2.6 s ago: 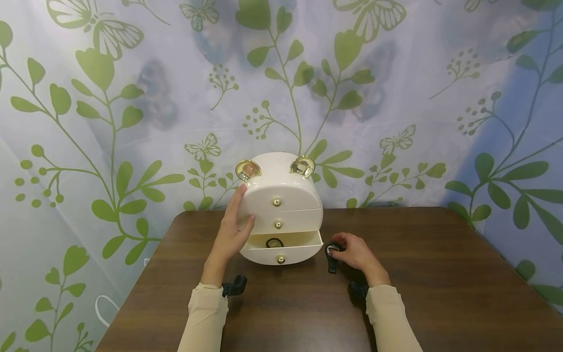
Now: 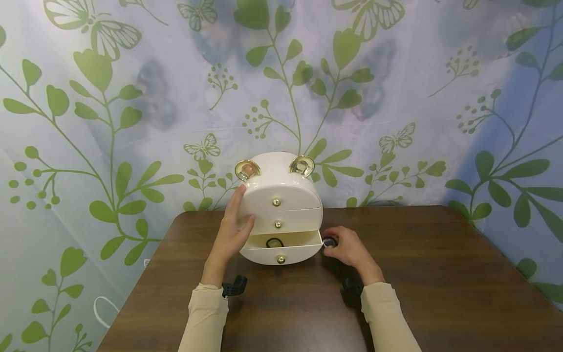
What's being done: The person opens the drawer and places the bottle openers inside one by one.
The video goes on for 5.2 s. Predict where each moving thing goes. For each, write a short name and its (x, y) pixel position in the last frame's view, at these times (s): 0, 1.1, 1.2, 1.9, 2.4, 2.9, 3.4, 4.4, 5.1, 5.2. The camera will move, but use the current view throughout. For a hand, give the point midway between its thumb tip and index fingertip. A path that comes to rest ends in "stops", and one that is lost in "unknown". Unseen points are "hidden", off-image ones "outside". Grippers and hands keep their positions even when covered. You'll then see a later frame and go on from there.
black ring-shaped bottle opener: (331, 243) (331, 233) (331, 231) (330, 226) (323, 226) (315, 228) (308, 232) (296, 237) stops
right hand: (330, 244) (329, 229) (329, 228) (328, 222) (321, 223) (313, 226) (306, 229) (294, 237) stops

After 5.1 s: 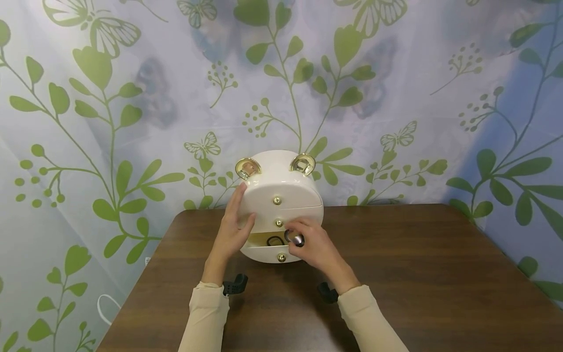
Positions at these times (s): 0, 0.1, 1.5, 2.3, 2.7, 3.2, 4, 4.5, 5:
black ring-shaped bottle opener: (295, 238) (296, 238) (278, 235) stops
right hand: (292, 237) (292, 237) (293, 241) (292, 251) (290, 259) (286, 261) (288, 257) stops

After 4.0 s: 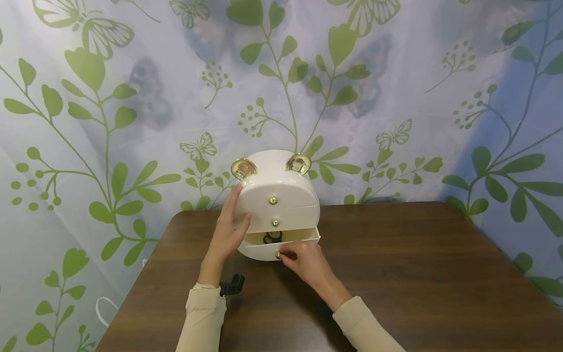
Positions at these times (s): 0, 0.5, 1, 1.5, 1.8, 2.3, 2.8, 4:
right hand: (284, 257) (283, 254) (283, 252) (282, 249) (282, 248) (281, 245) (283, 242) (313, 220)

